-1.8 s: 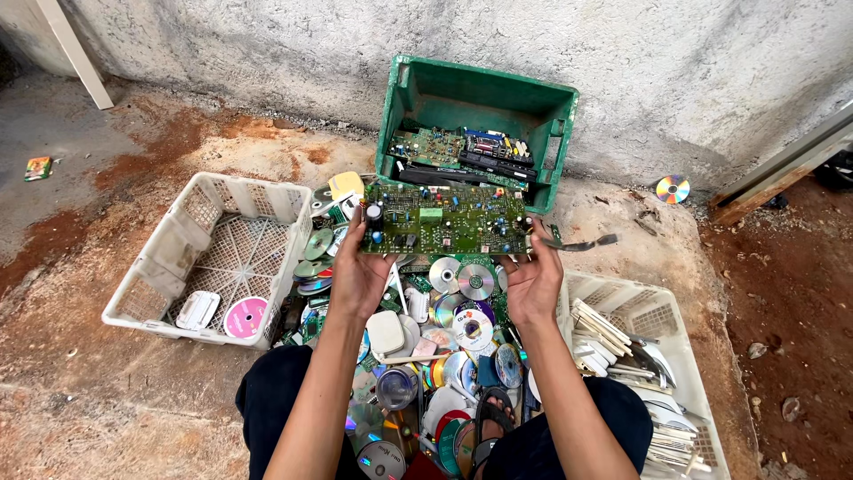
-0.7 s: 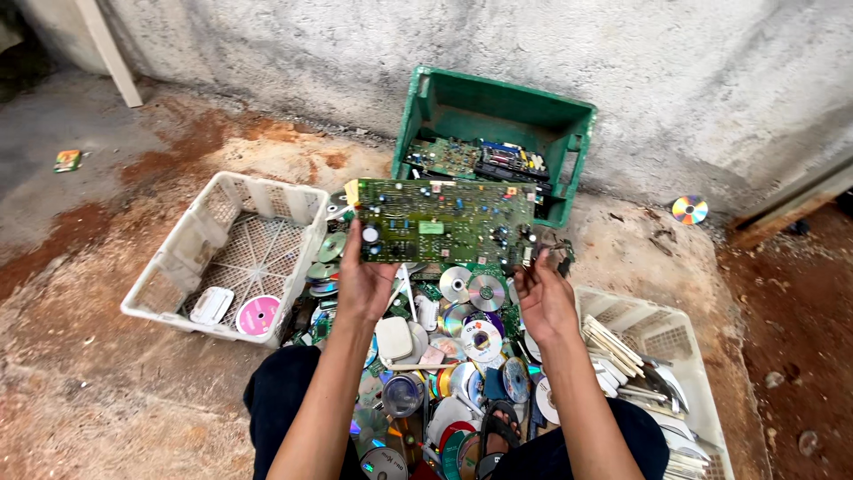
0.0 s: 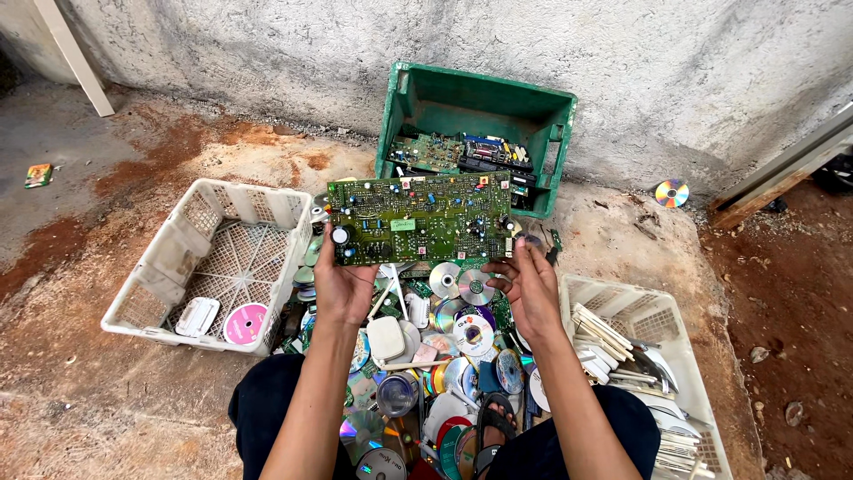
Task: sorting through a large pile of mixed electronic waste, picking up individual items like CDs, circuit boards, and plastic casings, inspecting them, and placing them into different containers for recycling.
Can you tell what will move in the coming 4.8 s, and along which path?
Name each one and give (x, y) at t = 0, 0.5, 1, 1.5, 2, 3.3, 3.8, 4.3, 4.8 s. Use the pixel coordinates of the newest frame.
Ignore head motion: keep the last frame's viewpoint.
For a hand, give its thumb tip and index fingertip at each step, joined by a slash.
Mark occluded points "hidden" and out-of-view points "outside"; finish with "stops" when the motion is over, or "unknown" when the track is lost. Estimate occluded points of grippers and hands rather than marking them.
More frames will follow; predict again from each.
large green circuit board: (420, 219) (420, 219) (419, 219) (423, 222) (419, 227) (439, 158) (439, 168) (429, 157) (429, 157)
white router with two antennas: hidden hidden hidden hidden hidden (392, 243) (392, 243) (391, 252) (390, 215)
right hand: (523, 242)/(515, 254) (520, 244)/(506, 254) (521, 244)/(504, 251) (521, 248)/(513, 242) (475, 283)/(473, 286) (446, 180)/(465, 189) (445, 176)/(443, 182) (395, 285)/(401, 283) (435, 240)/(433, 247)

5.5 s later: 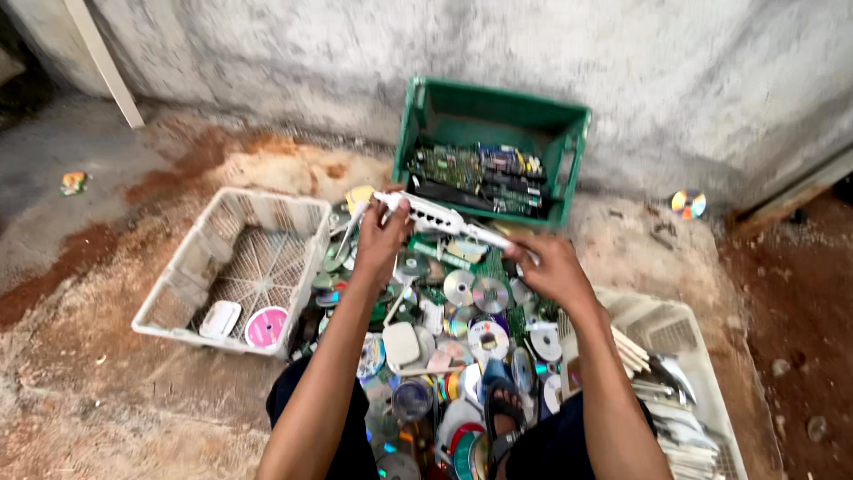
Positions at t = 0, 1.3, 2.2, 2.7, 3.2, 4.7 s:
white router with two antennas: (435, 216) (472, 232) (473, 236) (496, 230) (481, 247) (464, 268)
left hand: (405, 202)/(401, 189) (445, 219)/(445, 199) (451, 226)/(429, 198) (425, 220)/(440, 210) (448, 230)/(445, 202) (430, 246)/(436, 250)
right hand: (503, 253)/(500, 242) (538, 230)/(534, 229) (501, 239)/(528, 219) (527, 232)/(556, 217) (510, 247)/(539, 222) (497, 261)/(512, 240)

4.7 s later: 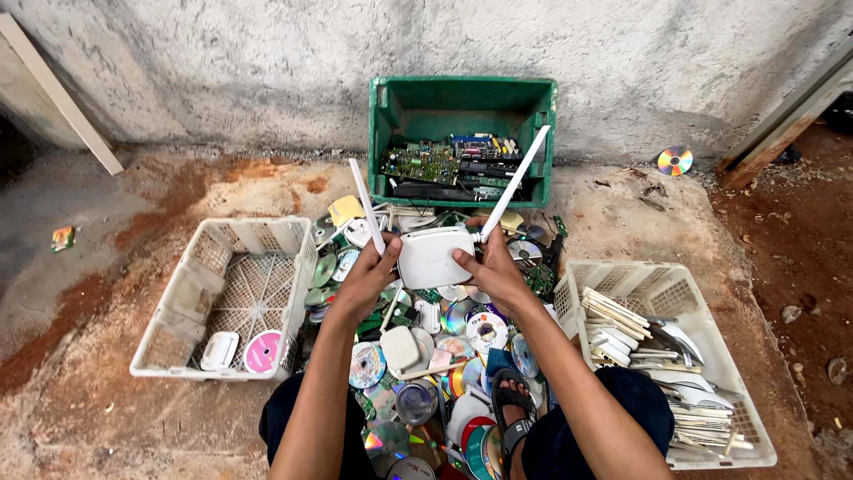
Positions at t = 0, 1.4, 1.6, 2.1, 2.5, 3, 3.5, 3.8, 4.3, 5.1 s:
white router with two antennas: (436, 257) (491, 293) (524, 299) (609, 310) (634, 284) (616, 308) (620, 295) stops
purple CD: (492, 313) (492, 313) (492, 313) (492, 313) (492, 313) (492, 313) (492, 313) (492, 313) (485, 319) (466, 275)
left hand: (392, 241)/(401, 244) (462, 294)/(463, 280) (499, 301)/(504, 285) (565, 309)/(584, 298) (605, 285)/(623, 254) (530, 339)/(533, 311) (427, 410)/(440, 382) (417, 377)/(422, 342) (386, 376)/(390, 335) (392, 359)/(393, 323)
right hand: (458, 246)/(472, 222) (547, 303)/(610, 271) (579, 328)/(647, 297) (690, 368)/(698, 304) (651, 304)/(654, 289) (642, 327)/(623, 309) (645, 300)/(621, 290) (574, 278)/(551, 275) (496, 324)/(495, 311) (475, 264)/(479, 261)

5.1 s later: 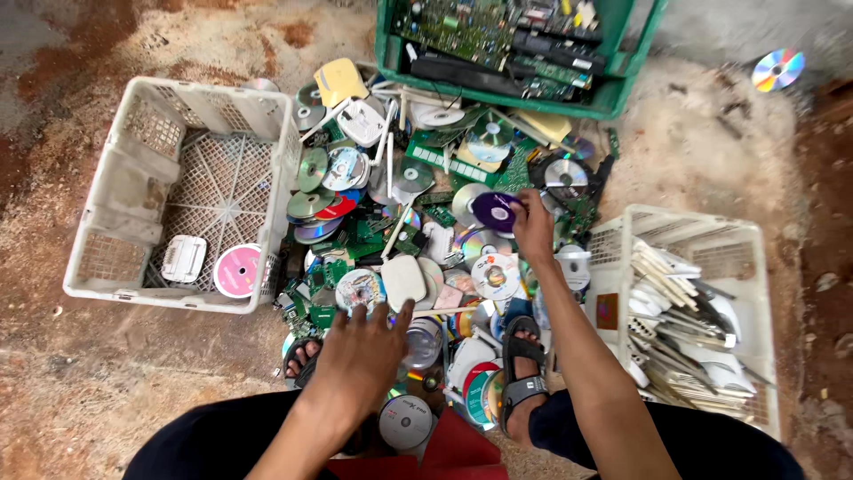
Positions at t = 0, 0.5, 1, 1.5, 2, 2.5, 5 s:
purple CD: (497, 211) (529, 212) (603, 305) (620, 215) (674, 153) (608, 156) (244, 286)
left hand: (404, 345)/(408, 295) (494, 228)/(477, 197) (512, 307)/(524, 329) (487, 270)/(485, 239) (422, 296)/(412, 257) (403, 352)/(389, 294) (332, 388)/(321, 375)
right hand: (513, 200)/(517, 194) (582, 184)/(578, 164) (680, 305)/(683, 329) (700, 222)/(702, 205) (728, 176)/(731, 175) (693, 143)/(701, 128) (239, 274)/(223, 267)

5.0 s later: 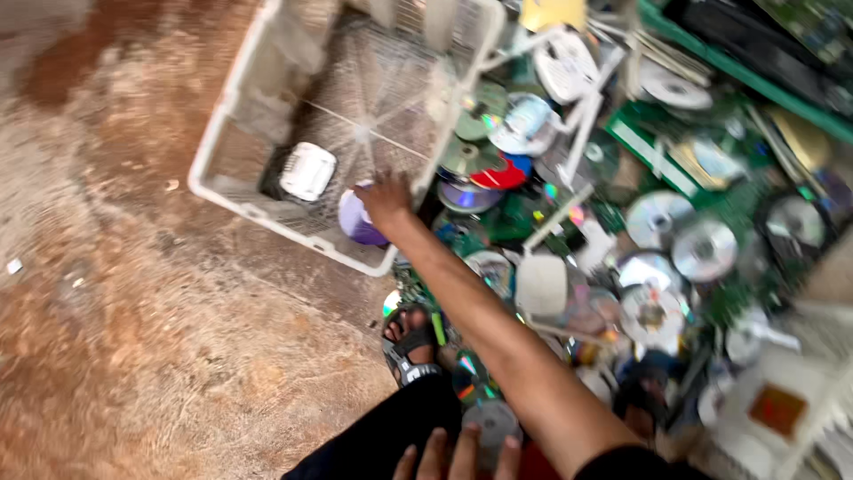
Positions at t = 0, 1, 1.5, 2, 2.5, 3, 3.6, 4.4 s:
white CD-R with orange logo: (652, 317) (657, 314) outside outside outside (498, 242) (371, 211) (371, 223)
left hand: (510, 447)/(509, 436) (508, 455)/(491, 381) outside/(762, 417) outside outside outside/(562, 445) (483, 462)/(490, 445) (505, 476)/(497, 406)
right hand: (368, 202)/(351, 187) (681, 312)/(687, 315) outside outside outside (540, 226)/(543, 202) (385, 213)/(367, 178) (641, 304)/(641, 287)

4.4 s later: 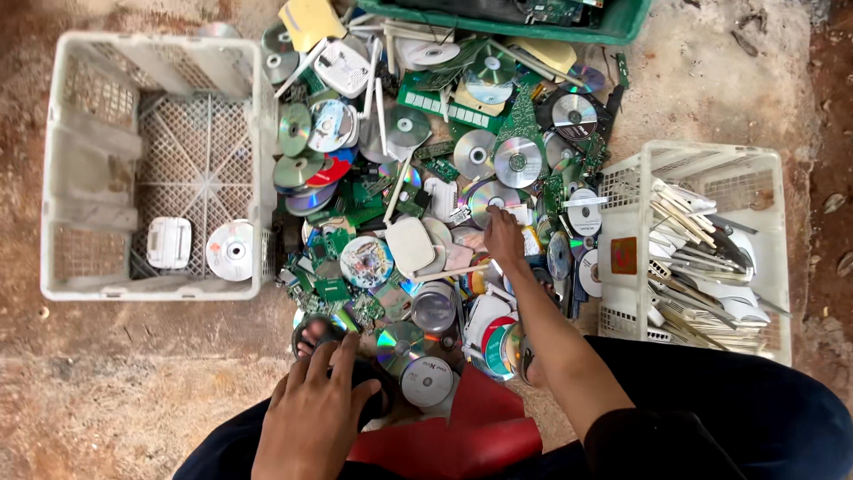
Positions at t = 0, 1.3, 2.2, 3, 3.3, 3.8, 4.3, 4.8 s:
pink, purple and yellow labelled disc: (494, 205) (554, 216) (629, 284) (331, 186) (209, 239) (241, 251) (234, 249) (234, 249)
left hand: (375, 386)/(353, 338) (491, 246)/(477, 205) (553, 307)/(551, 258) (491, 380)/(468, 330) (399, 376)/(398, 373) (446, 370)/(435, 373) (421, 388)/(383, 365) (410, 396)/(386, 341)
right hand: (493, 222)/(487, 209) (627, 207)/(624, 170) (711, 289)/(701, 304) (353, 165)/(355, 145) (214, 214)/(193, 210) (251, 248)/(226, 232) (324, 228)/(316, 217) (478, 213)/(520, 190)

